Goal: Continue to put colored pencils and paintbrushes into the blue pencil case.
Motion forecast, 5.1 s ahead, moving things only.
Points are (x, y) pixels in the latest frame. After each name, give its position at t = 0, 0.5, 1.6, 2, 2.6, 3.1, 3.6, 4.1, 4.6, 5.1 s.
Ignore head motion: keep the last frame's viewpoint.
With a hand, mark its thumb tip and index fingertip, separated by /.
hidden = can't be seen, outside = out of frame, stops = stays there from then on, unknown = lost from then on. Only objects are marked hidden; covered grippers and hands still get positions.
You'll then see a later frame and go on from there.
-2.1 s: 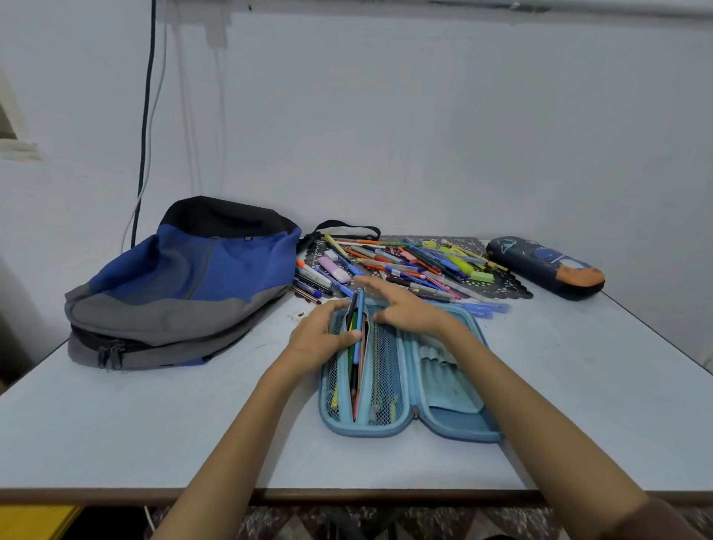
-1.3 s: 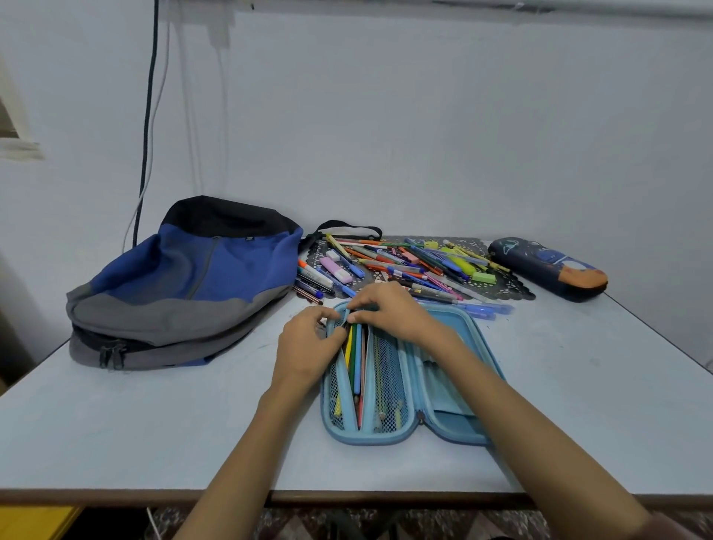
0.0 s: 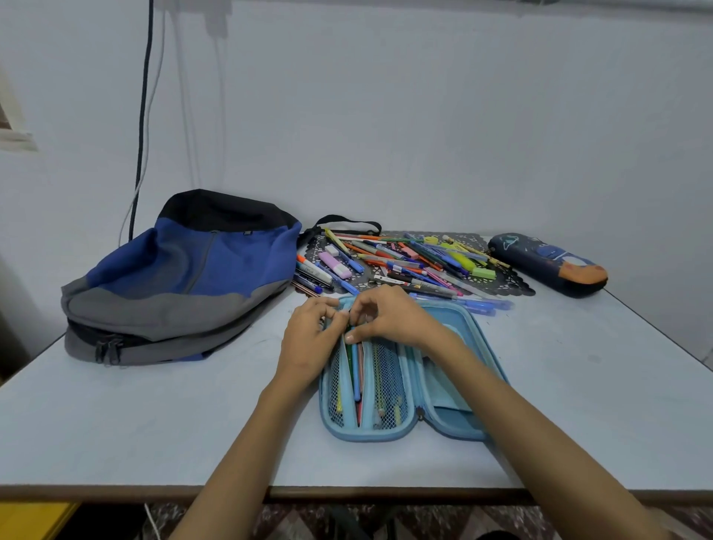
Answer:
bunch of dark green and navy pencils: hidden hidden hidden hidden hidden hidden hidden (429, 255) (436, 258) (468, 236)
left hand: (344, 312)/(343, 328) (344, 311)/(344, 324) (372, 346)/(373, 331) (367, 360)/(376, 332) (367, 361)/(371, 332) (351, 339)/(346, 304) (316, 330)/(314, 305) stops
right hand: (342, 342)/(351, 325) (346, 353)/(349, 324) (362, 333)/(358, 322) (362, 333)/(358, 322) (364, 335)/(360, 323) (366, 333)/(357, 317) (366, 340)/(361, 328) (458, 276)/(444, 271) (464, 277)/(458, 277) (478, 215)/(479, 220)

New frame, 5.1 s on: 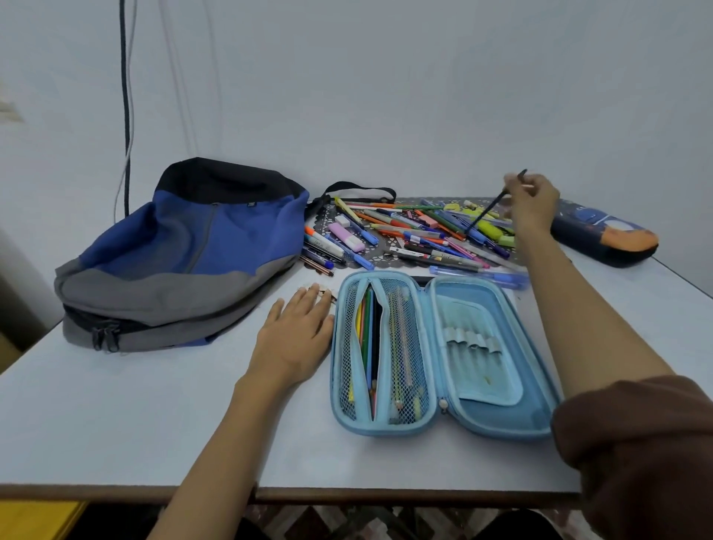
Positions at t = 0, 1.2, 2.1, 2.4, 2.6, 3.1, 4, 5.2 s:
bunch of dark green and navy pencils: (497, 200) (463, 220) (467, 221) (464, 221) (468, 220) (470, 220) (473, 213) (533, 213)
right hand: (510, 175)/(510, 181) (462, 232)/(471, 240) (468, 231)/(462, 232) (466, 229)/(464, 231) (470, 233)/(472, 237) (467, 234)/(470, 231) (484, 224)/(490, 221) (532, 230)/(539, 228)

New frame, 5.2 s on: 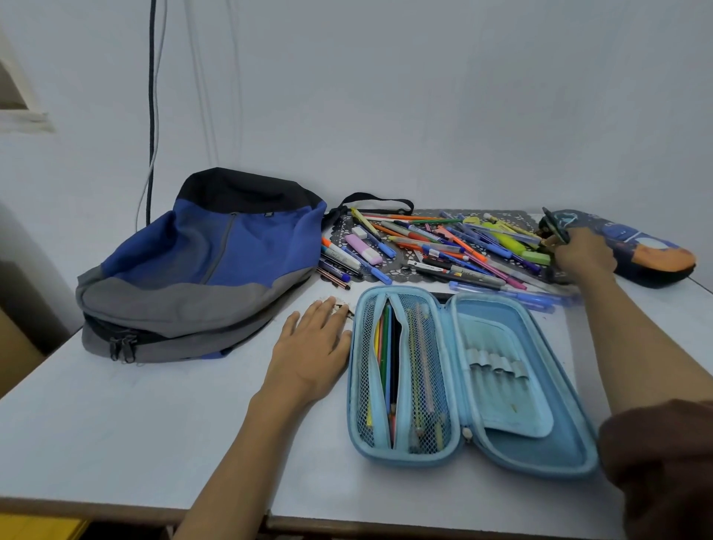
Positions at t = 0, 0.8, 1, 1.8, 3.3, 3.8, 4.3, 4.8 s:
bunch of dark green and navy pencils: (558, 228) (553, 241) (548, 244) (552, 242) (435, 207) (408, 224) (404, 248) (405, 237)
yellow paintbrush with white tip: (519, 228) (519, 228) (519, 228) (537, 233) (475, 85) (396, 173) (402, 190) (420, 188)
left hand: (348, 324)/(347, 298) (348, 328)/(347, 299) (349, 324)/(347, 298) (347, 323)/(346, 298) (354, 267)/(371, 247) (385, 269)/(389, 258) (390, 278)/(406, 268) (368, 275)/(395, 256)
right hand: (557, 246)/(564, 245) (558, 260)/(557, 245) (555, 256)/(555, 244) (557, 251)/(563, 248) (426, 124)/(409, 144) (364, 191)/(379, 233) (360, 183)/(397, 227) (370, 203)/(390, 234)

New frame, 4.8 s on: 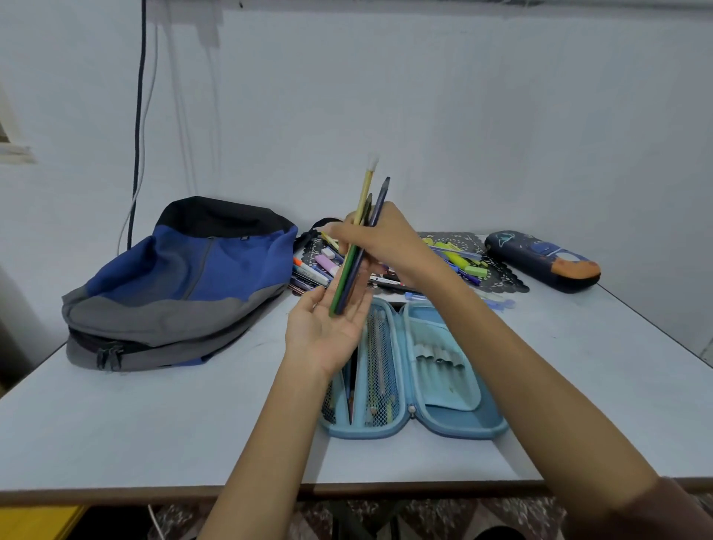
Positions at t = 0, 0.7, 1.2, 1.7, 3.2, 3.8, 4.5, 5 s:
bunch of dark green and navy pencils: (356, 252) (368, 298) (349, 333) (346, 350) (348, 360) stops
yellow paintbrush with white tip: (360, 214) (371, 281) (344, 312) (341, 329) (351, 304) (342, 334) (341, 341) (340, 343)
left hand: (331, 285)/(353, 268) (331, 335)/(328, 339) (330, 333)/(327, 336) (339, 331)/(328, 336) (332, 326)/(323, 339) (335, 322)/(321, 334) (331, 306)/(325, 316) (335, 308)/(329, 319)
right hand: (329, 226)/(345, 249) (348, 278)/(354, 288) (320, 305)/(334, 315) (345, 320)/(349, 319) (365, 264)/(370, 255) (342, 300)/(350, 298) (348, 308)/(348, 306) (348, 314)/(348, 313)

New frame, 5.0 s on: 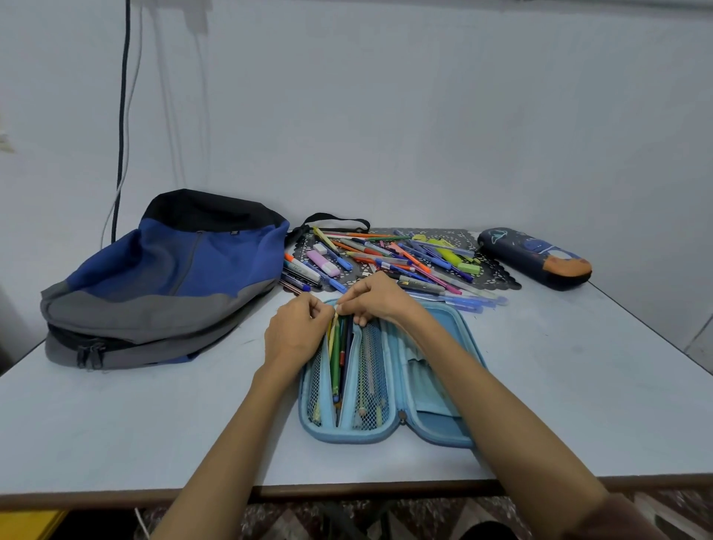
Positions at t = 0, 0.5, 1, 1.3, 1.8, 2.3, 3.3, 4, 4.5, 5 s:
left hand: (326, 305)/(321, 316) (330, 297)/(324, 304) (332, 300)/(332, 305) (335, 317)/(336, 305) (340, 324)/(337, 306) (334, 319)/(347, 304) (332, 320)/(345, 313) (343, 328)/(348, 322) (349, 348)/(355, 321) (346, 360)/(355, 332)
right hand: (340, 310)/(340, 309) (341, 312)/(341, 309) (335, 312)/(342, 307) (347, 304)/(345, 290) (342, 323)/(341, 298) (360, 329)/(341, 326) (364, 319)/(351, 323) (358, 307)/(349, 309) (354, 308)/(348, 311) (351, 310)/(346, 311)

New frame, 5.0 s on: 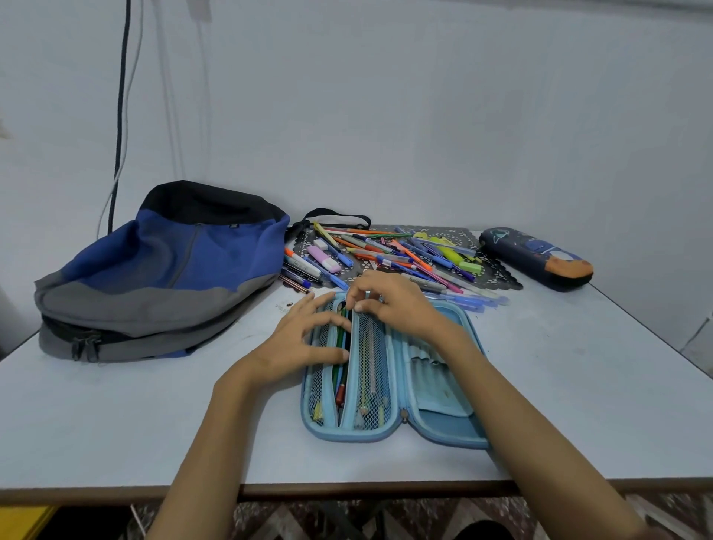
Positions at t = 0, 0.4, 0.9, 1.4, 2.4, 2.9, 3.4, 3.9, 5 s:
pink highlighter: (323, 258) (323, 258) (323, 258) (323, 258) (332, 267) (320, 261) (345, 299) (344, 331) (340, 341)
left hand: (347, 358)/(357, 329) (356, 353)/(357, 334) (352, 366)/(353, 357) (334, 312)/(337, 303) (306, 322)/(306, 299) (306, 322)/(308, 301) (306, 321)/(308, 302) (306, 321)/(311, 304) (347, 320)/(349, 301)
right hand: (352, 307)/(347, 307) (351, 307)/(346, 307) (350, 307)/(346, 307) (355, 304)/(350, 305) (350, 269)/(347, 261) (333, 237)/(334, 226) (342, 263)/(337, 262) (338, 298)/(338, 298) (367, 314)/(353, 306)

